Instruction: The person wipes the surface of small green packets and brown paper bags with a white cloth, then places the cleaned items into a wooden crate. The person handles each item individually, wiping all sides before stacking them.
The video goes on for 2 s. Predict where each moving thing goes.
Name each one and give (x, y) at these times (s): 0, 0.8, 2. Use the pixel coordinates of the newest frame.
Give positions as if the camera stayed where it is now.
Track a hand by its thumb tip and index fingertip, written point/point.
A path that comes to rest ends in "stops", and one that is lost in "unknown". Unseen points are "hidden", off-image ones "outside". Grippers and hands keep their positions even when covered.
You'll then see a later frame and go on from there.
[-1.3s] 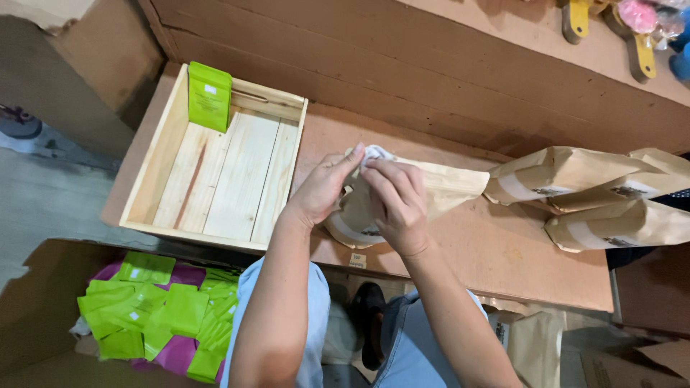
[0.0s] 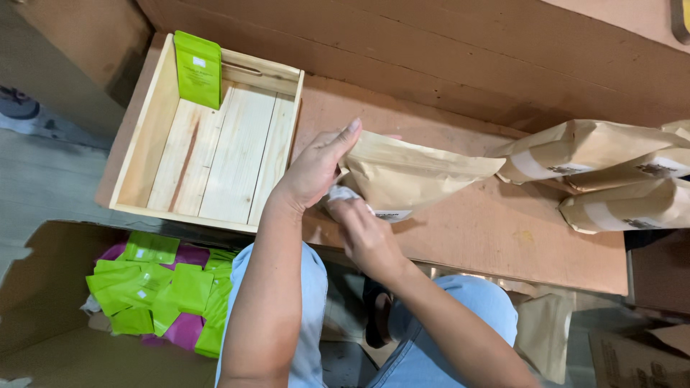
white cloth: (343, 194) (324, 200) (348, 218)
left hand: (370, 122)/(398, 147) (364, 120)/(388, 145) (359, 123)/(381, 146)
right hand: (339, 218)/(329, 206) (326, 230)/(324, 215) (364, 245)/(352, 227)

